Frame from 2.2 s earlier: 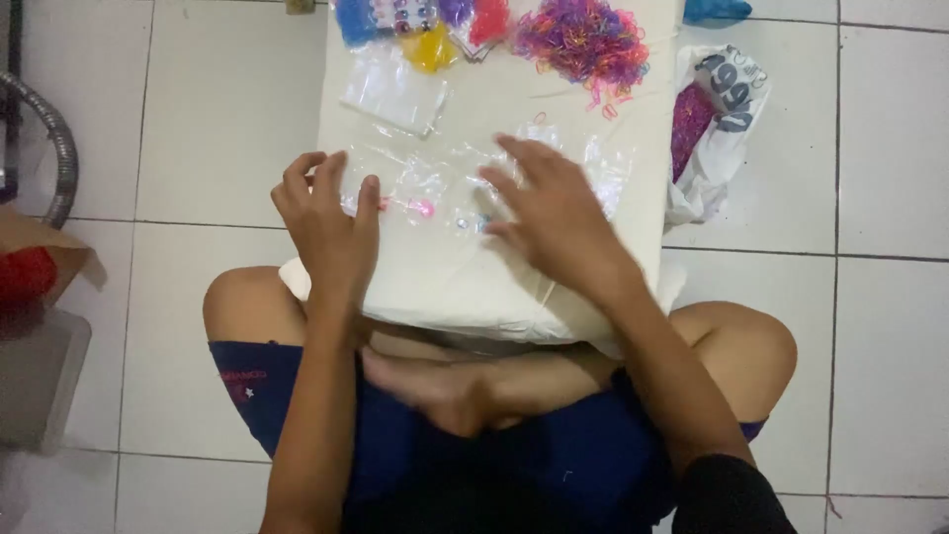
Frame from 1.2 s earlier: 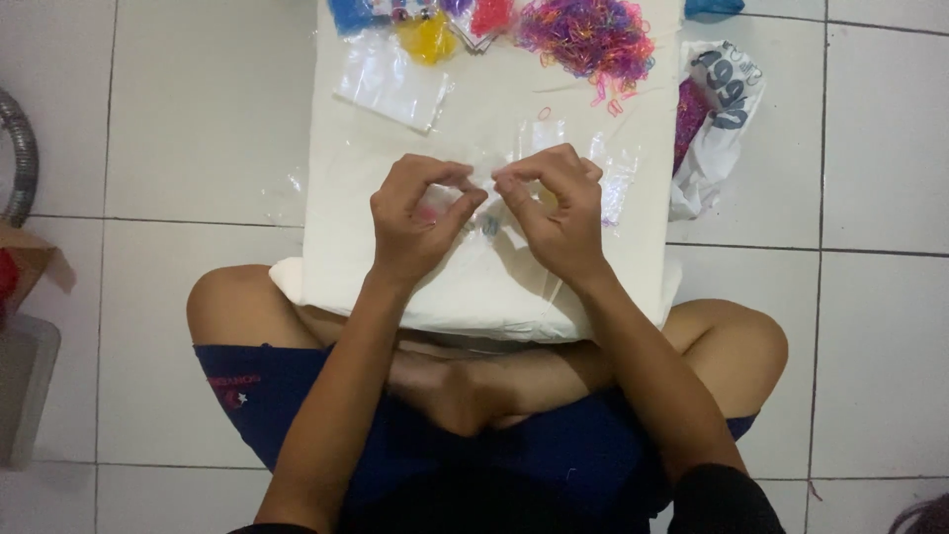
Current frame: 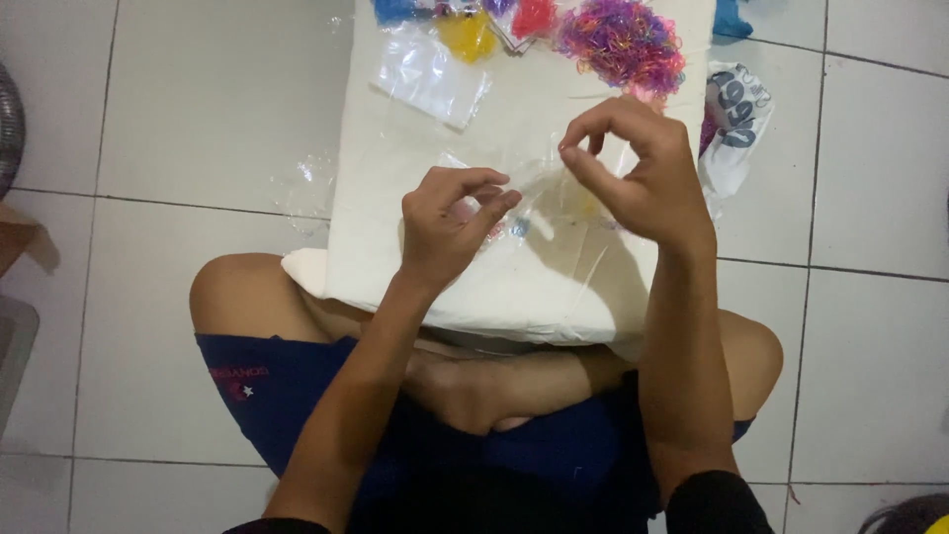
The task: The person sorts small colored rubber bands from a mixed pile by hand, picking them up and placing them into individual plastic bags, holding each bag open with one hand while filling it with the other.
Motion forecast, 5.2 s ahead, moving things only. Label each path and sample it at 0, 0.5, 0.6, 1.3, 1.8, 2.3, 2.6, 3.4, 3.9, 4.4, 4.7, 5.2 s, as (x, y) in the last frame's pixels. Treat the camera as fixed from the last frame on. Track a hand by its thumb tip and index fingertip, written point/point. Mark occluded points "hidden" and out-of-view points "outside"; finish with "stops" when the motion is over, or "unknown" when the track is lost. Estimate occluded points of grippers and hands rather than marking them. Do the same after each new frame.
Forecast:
small clear bag of red bands: (512, 205) (520, 208) (520, 209) (533, 215) (418, 175) (413, 168) (420, 171) (417, 140) stops
small clear bag of pink bands: (460, 190) (460, 190) (460, 190) (460, 190) (460, 190) (464, 184) (477, 173) (467, 162) (478, 171) (494, 183) (498, 184) (505, 176)
small red rubber band: (562, 150) (544, 173) (540, 176) hidden hidden hidden hidden hidden hidden hidden hidden hidden
small pink rubber band: hidden hidden hidden hidden hidden hidden hidden (632, 96) (632, 101) (583, 113) (546, 142) (524, 142)
left hand: (515, 201)/(499, 180) (520, 207)/(513, 185) (523, 210)/(516, 187) (514, 200)/(510, 182) (409, 159)/(397, 138) (393, 160)/(389, 119) (396, 164)/(409, 151) (467, 157)/(454, 136) (478, 166)/(468, 137) (496, 177)/(495, 150) stops
right hand: (568, 157)/(568, 150) (561, 172)/(553, 166) (560, 172)/(551, 170) (539, 171)/(536, 149) (557, 157)/(562, 131) (476, 156)/(480, 146) (488, 138)/(493, 138) (634, 103)/(633, 88) (630, 106)/(633, 110) (581, 113)/(585, 111) (547, 143)/(551, 144) (552, 138)/(530, 146)

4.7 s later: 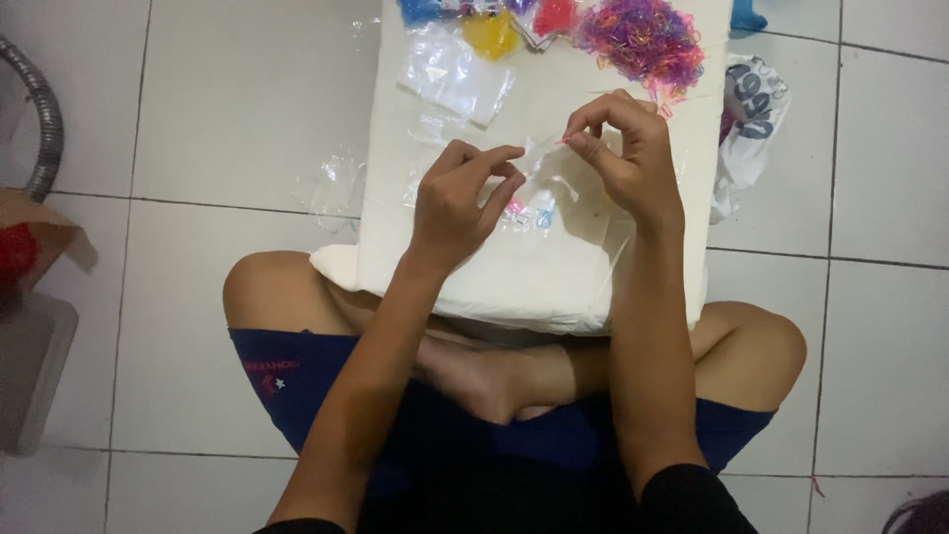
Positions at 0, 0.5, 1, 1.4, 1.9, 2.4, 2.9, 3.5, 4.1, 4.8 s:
small clear bag of pink bands: (519, 181) (527, 173) (520, 164) (477, 167) (475, 173) (472, 178) stops
small clear bag of blue bands: (537, 200) (537, 200) (537, 200) (537, 200) (545, 203) (551, 174) (536, 158) (534, 163) (528, 169) (530, 173)
small pink rubber band: (565, 139) (544, 139) hidden hidden hidden hidden hidden hidden hidden hidden
left hand: (516, 179)/(519, 150) (516, 178)/(515, 146) (494, 162)/(479, 127) (468, 177)/(463, 128) (506, 172)/(500, 162) (517, 182)/(513, 179) (492, 164)/(492, 146) (494, 162)/(498, 151) (496, 163)/(495, 155) (499, 167)/(494, 133)
right hand: (566, 141)/(570, 141) (572, 135)/(550, 143) (552, 138)/(548, 137) (544, 168)/(549, 159) (535, 163)/(551, 154) (572, 114)/(584, 106) (689, 99)/(693, 82) (680, 85)/(676, 88) (669, 79)/(664, 84) (612, 100)/(619, 92)

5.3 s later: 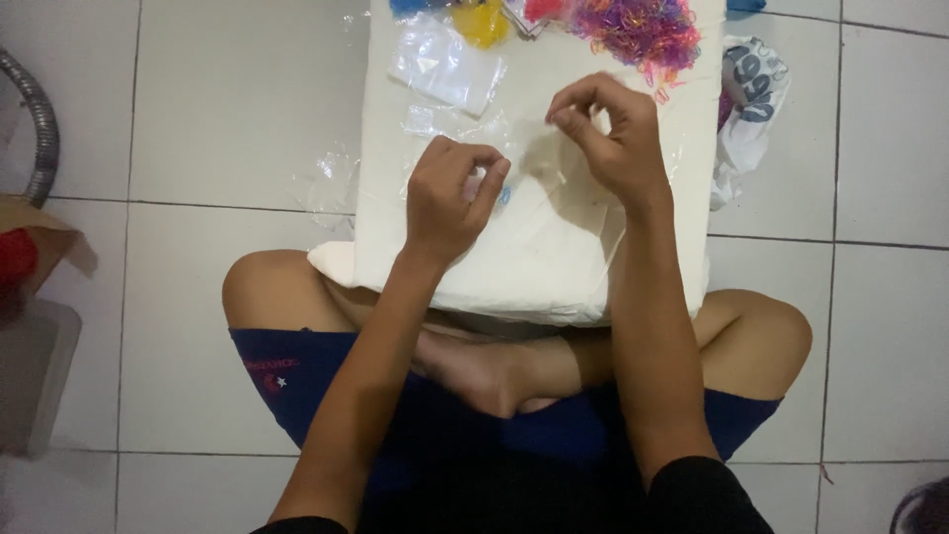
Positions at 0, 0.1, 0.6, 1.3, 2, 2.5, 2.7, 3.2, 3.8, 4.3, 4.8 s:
small clear bag of blue bands: (506, 174) (506, 175) (505, 180) (512, 176) (516, 174) (519, 169) (520, 168) (519, 159) (515, 152) (519, 160) (519, 160)
small clear bag of yellow bands: hidden hidden hidden hidden hidden hidden hidden hidden (595, 158) (559, 175) (516, 167)
small blue rubber band: (549, 122) (544, 126) (538, 120) (530, 146) (530, 144) hidden hidden hidden hidden hidden hidden
left hand: (502, 166)/(498, 163) (504, 167)/(500, 164) (501, 168)/(499, 169) (503, 169)/(500, 169) (506, 173)/(505, 169) (510, 174)/(508, 141) (514, 174)/(509, 139) (498, 161)/(498, 149) (494, 153)/(489, 121) (541, 186)/(522, 147) (502, 164)/(499, 165)
right hand: (550, 119)/(552, 114) (546, 124)/(550, 121) (539, 124)/(541, 118) (531, 146)/(540, 137) (533, 145)/(533, 144) (543, 132)/(531, 123) (538, 147)/(534, 134) (570, 109)/(556, 79) (583, 137)/(588, 115) (544, 140)/(559, 135) (676, 88)/(665, 85)

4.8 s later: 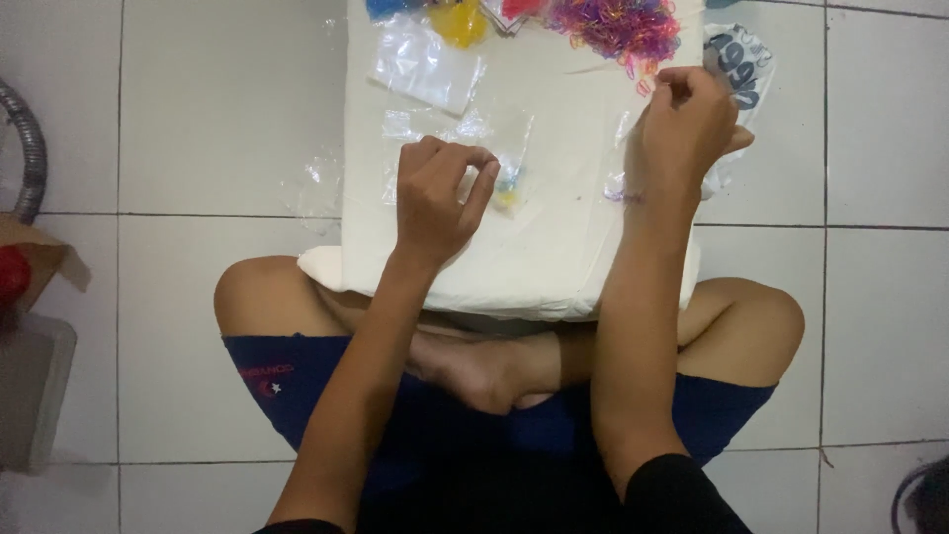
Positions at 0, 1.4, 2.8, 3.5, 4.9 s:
small clear bag of yellow bands: (506, 166) (510, 183) (548, 170) stops
small clear bag of purple bands: (623, 168) (623, 168) (623, 168) (605, 167) (503, 173)
small yellow rubber band: (657, 77) (538, 133) hidden hidden hidden
left hand: (491, 164)/(488, 165) (506, 176)/(503, 151) (515, 189)/(519, 183) (516, 188)/(523, 175) (498, 169)/(495, 169)
right hand: (664, 84)/(653, 81) (541, 137)/(544, 133) (642, 113)/(614, 68) (634, 126)/(638, 114) (634, 77)/(631, 78)

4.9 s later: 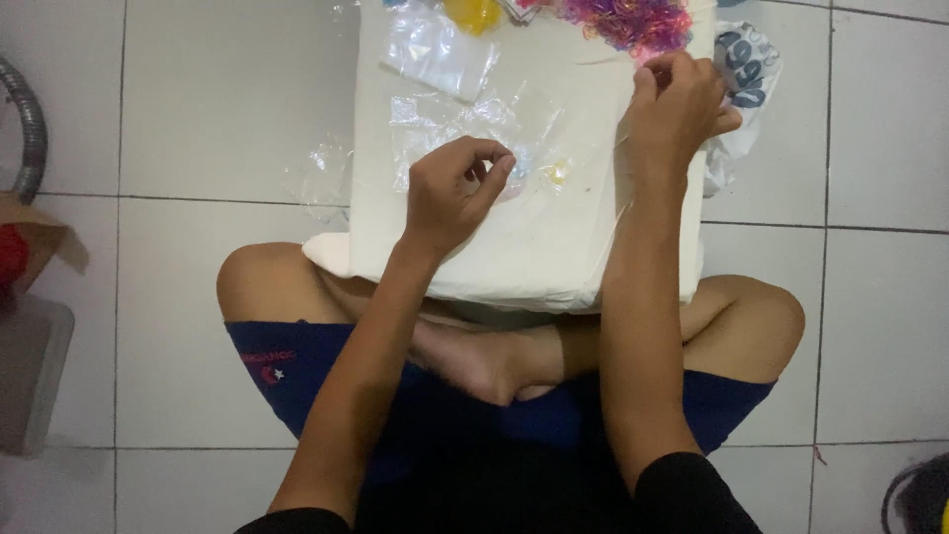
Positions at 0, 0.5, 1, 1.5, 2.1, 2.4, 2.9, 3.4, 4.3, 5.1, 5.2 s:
small clear bag of red bands: (412, 142) (412, 142) (412, 142) (412, 142) (412, 142) (412, 142) (412, 142) (412, 142) (431, 174) (404, 155) (408, 144)
small clear bag of purple bands: (513, 163) (514, 164) (517, 168) (518, 177) (523, 178) (522, 181) (520, 165) (636, 112) (644, 154) stops
small purple rubber band: (645, 65) (642, 74) (573, 118) (553, 136) (542, 142) hidden hidden hidden hidden hidden hidden
left hand: (508, 159)/(505, 159) (509, 161)/(504, 158) (513, 166)/(510, 156) (514, 172)/(507, 150) (520, 180)/(511, 155) (518, 180)/(511, 153) (501, 167)/(484, 147) (432, 123)/(407, 103) (419, 152)/(412, 145) (382, 139)/(354, 140) (375, 132)/(351, 136)
right hand: (644, 70)/(642, 70) (638, 77)/(637, 84) (573, 114)/(582, 109) (557, 132)/(564, 124) (548, 147)/(552, 141) (550, 154)/(546, 150) (552, 143)/(549, 118) (661, 68)/(657, 74) (644, 149)/(669, 123) (643, 153)/(666, 131) (646, 149)/(665, 129)

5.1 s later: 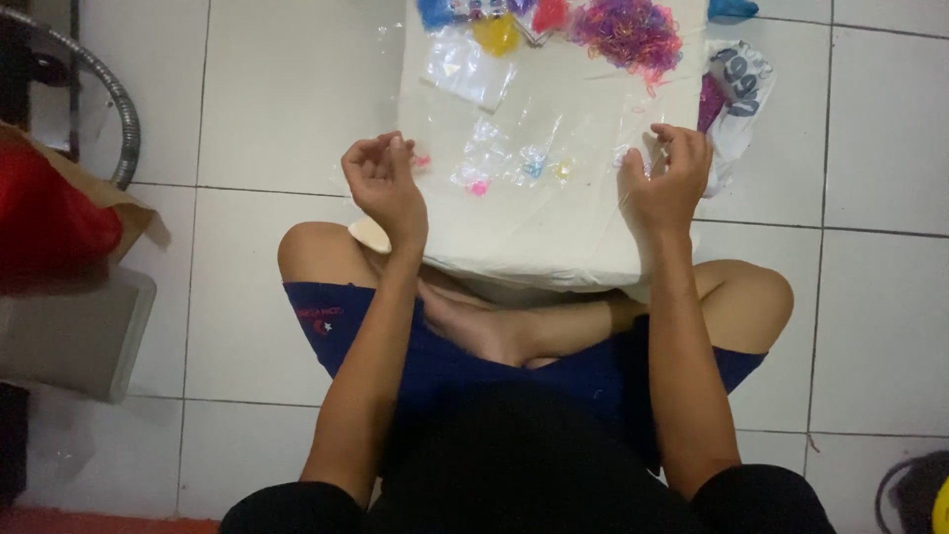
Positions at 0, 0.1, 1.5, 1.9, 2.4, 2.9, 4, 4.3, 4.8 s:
small clear bag of red bands: (414, 151) (416, 144) (469, 158) (462, 155) (462, 157) (464, 157) (484, 160) (485, 157) (490, 141)
small red rubber band: hidden hidden hidden hidden (592, 43) (564, 82) (505, 135) (503, 136) hidden
left hand: (398, 138)/(375, 140) (393, 132)/(373, 136) (469, 157)/(461, 142) (462, 160)/(462, 140) (462, 155)/(461, 149) (464, 154)/(463, 150) (475, 154)/(475, 147) (474, 155)/(474, 148) (481, 167)/(474, 145)
right hand: (632, 147)/(652, 127) (635, 144)/(652, 125) (593, 62)/(599, 52) (597, 55)/(601, 56) (593, 59)/(594, 51) (568, 86)/(569, 82) (509, 138)/(512, 134) (506, 136)/(512, 138) (508, 106)/(508, 106)

